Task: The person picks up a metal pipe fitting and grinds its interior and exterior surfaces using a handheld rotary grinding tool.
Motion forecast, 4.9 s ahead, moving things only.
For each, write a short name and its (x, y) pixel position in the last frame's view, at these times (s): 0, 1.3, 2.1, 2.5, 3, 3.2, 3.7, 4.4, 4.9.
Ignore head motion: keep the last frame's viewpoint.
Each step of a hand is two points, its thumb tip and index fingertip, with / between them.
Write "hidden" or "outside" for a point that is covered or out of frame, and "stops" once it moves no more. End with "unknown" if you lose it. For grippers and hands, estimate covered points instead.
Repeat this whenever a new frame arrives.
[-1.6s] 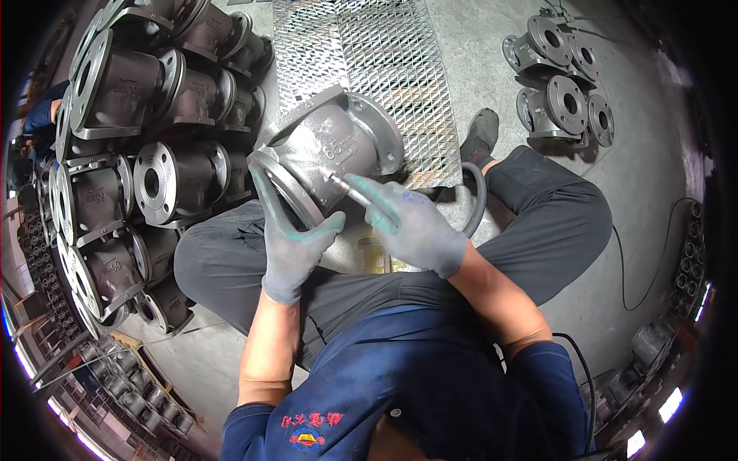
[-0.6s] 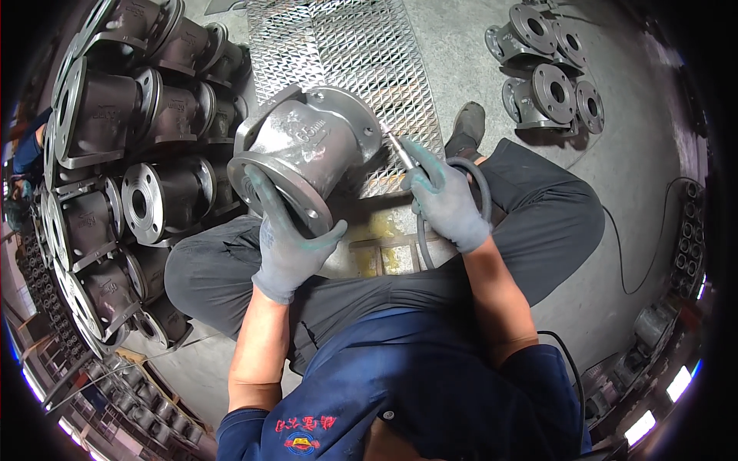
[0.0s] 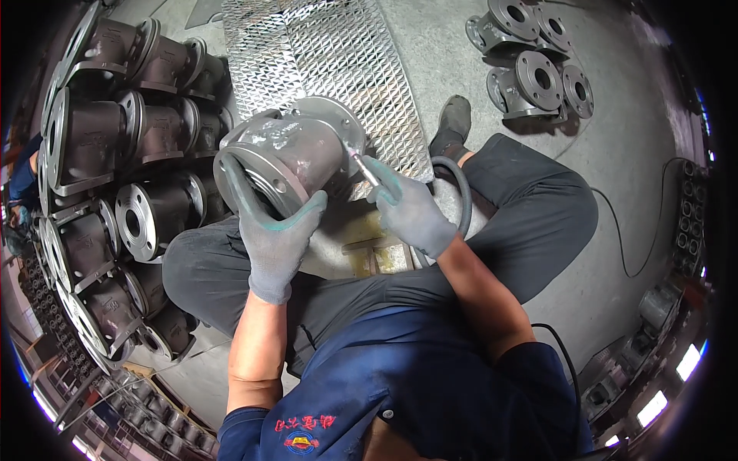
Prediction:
flanged metal pipe fitting: (293, 156) (296, 153) (300, 150) (309, 157) (291, 183) stops
handheld rotary grinder with hose: (375, 180) (375, 172) (392, 170) (391, 171) (366, 181) (359, 173) (360, 158) (363, 162) (370, 170)
left hand: (324, 198)/(233, 153) (327, 188)/(232, 146) (326, 210)/(266, 137) (287, 169)/(235, 125) (288, 219)/(224, 194) (287, 221)/(225, 195) (289, 220)/(229, 195) stops
right hand: (380, 192)/(366, 159) (376, 184)/(364, 158) (392, 179)/(380, 151) (399, 187)/(387, 151) (373, 197)/(354, 162) (362, 180)/(343, 153) (365, 168)/(354, 153) (371, 174)/(352, 147) (376, 179)/(358, 150)

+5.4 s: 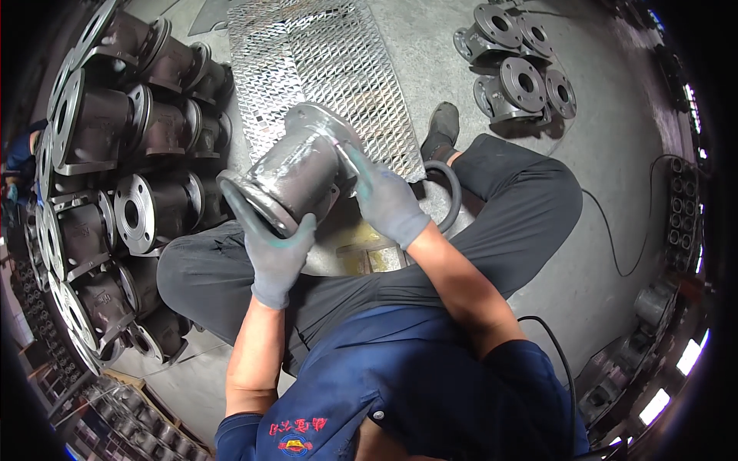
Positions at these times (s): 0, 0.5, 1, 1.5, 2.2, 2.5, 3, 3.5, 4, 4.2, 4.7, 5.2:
flanged metal pipe fitting: (294, 168) (276, 177) (273, 177) (270, 175) (267, 176) (265, 176) (266, 173) stops
handheld rotary grinder with hose: (357, 171) (336, 174) (337, 180) (329, 165) (331, 171) (329, 171) (329, 169) (333, 161) (335, 163) (333, 157) (336, 166) (338, 168)
left hand: (309, 218)/(225, 179) (264, 220)/(207, 177) (259, 220)/(206, 179) (253, 211)/(209, 179) (249, 213)/(212, 177) (248, 209)/(213, 175) (250, 205)/(210, 178) (258, 200)/(206, 188) (259, 200)/(210, 188) (256, 200)/(206, 187) (257, 198)/(209, 184) (252, 196)/(203, 186)
right hand: (365, 186)/(353, 151) (349, 188)/(331, 155) (352, 206)/(334, 166) (336, 185)/(325, 147) (344, 187)/(321, 152) (340, 187)/(318, 151) (335, 182)/(321, 149) (335, 172)/(326, 142) (339, 168)/(328, 141) (339, 167)/(328, 137) (339, 175)/(331, 147) (341, 177)/(332, 149)

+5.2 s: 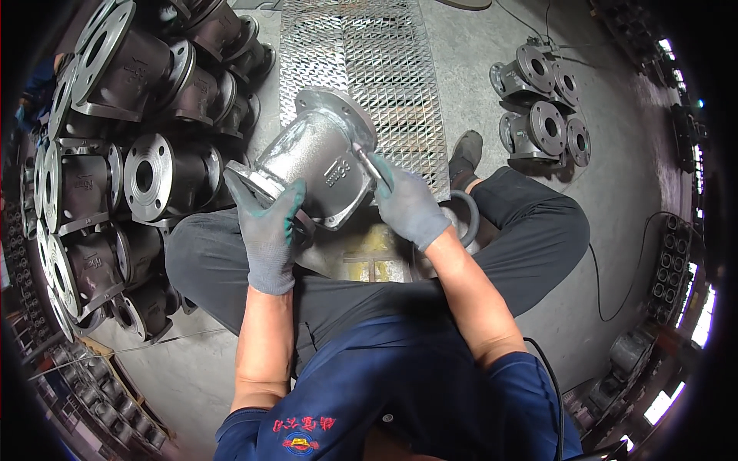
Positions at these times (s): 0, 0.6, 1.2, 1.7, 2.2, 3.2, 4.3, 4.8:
flanged metal pipe fitting: (308, 160) (307, 161) (307, 158) (305, 158) (300, 171) (296, 171) (302, 173) (303, 173)
handheld rotary grinder with hose: (375, 174) (371, 171) (386, 183) (383, 180) (365, 183) (347, 168) (355, 176) (354, 176)
left hand: (295, 185)/(234, 163) (294, 185)/(246, 164) (290, 181)/(244, 161) (287, 179)/(241, 160) (267, 198)/(235, 169) (266, 208)/(237, 175) (273, 208)/(233, 170) (275, 204)/(236, 171)
right hand: (377, 183)/(371, 154) (375, 185)/(371, 156) (390, 194)/(383, 167) (387, 189)/(378, 160) (373, 198)/(362, 164) (355, 180)/(343, 140) (362, 198)/(356, 159) (359, 201)/(354, 160)

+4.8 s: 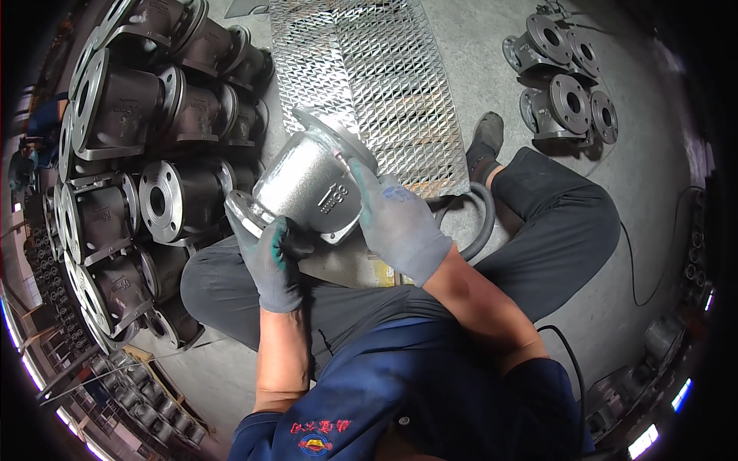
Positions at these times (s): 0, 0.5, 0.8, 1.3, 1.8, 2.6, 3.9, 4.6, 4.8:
handheld rotary grinder with hose: (356, 182) (361, 186) (359, 186) (365, 182) (372, 183) (364, 174) (364, 197) (358, 195) (352, 197)
left hand: (276, 221)/(237, 190) (278, 221)/(247, 200) (274, 219)/(256, 206) (272, 224)/(265, 211) stops
right hand: (364, 208)/(355, 165) (362, 216)/(357, 171) (363, 210)/(361, 165) (367, 193)/(350, 164) (376, 189)/(359, 168) (372, 183)/(348, 156) (363, 210)/(354, 168) (358, 204)/(350, 178) (353, 215)/(349, 176)

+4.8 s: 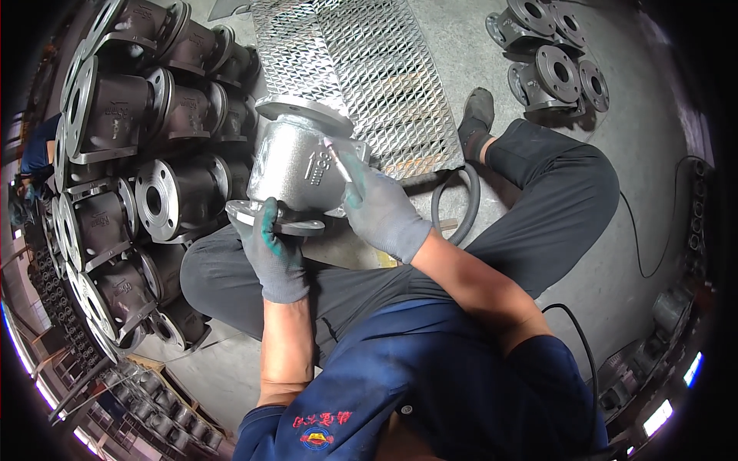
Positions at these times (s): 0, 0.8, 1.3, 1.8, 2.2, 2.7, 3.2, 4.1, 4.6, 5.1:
flanged metal pipe fitting: (294, 165) (293, 164) (294, 163) (294, 168) (298, 168) (296, 169) (293, 135) (291, 133) (287, 133) (285, 135)
handheld rotary grinder with hose: (348, 175) (343, 173) (348, 165) (343, 160) (345, 150) (362, 157) (404, 121) (395, 123) (384, 168) (398, 118)
left hand: (269, 207)/(259, 197) (260, 204)/(261, 200) (261, 203)/(259, 199) (272, 210)/(253, 193) (280, 214)/(243, 188) (290, 213)/(241, 180) (274, 153)/(235, 141) (262, 167)/(220, 151) (261, 167)/(224, 148) (257, 168)/(220, 154)
right hand: (350, 192)/(344, 155) (347, 191)/(339, 143) (353, 176)/(340, 137) (350, 171)/(330, 142) (351, 159)/(337, 136) (371, 168)/(344, 140) (413, 133)/(396, 105) (407, 128)/(384, 115) (399, 174)/(374, 149) (416, 123)/(392, 111)

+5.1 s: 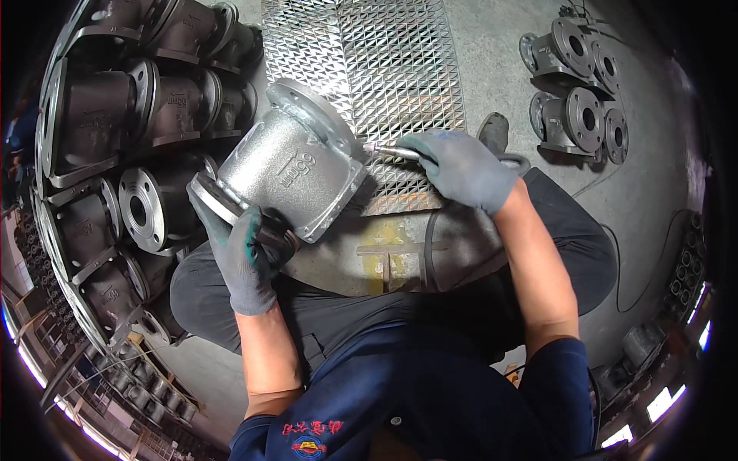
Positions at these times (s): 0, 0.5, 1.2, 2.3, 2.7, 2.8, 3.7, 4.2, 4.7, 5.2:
flanged metal pipe fitting: (281, 166) (278, 166) (279, 166) (282, 167) (280, 166) (278, 167) (287, 165) (294, 155) (314, 163) (361, 172)
handheld rotary grinder with hose: (409, 154) (391, 147) (391, 150) (372, 158) (352, 169) (352, 170) (411, 195) (370, 224) (384, 172) (400, 172)
left hand: (248, 210)/(208, 178) (248, 214)/(206, 178) (250, 213)/(213, 177) (249, 211)/(210, 176) (255, 206)/(210, 179) (255, 207)/(207, 179) (274, 212)/(211, 172) (267, 189)/(208, 167) (332, 226)/(295, 220) (301, 214)/(284, 192)
right hand: (428, 164)/(404, 145) (415, 152)/(395, 138) (416, 151)/(395, 137) (402, 176)/(379, 150) (371, 199)/(354, 152) (369, 202)/(355, 155) (420, 208)/(408, 173) (376, 240)/(369, 209) (358, 187)/(362, 181) (421, 194)/(401, 171)

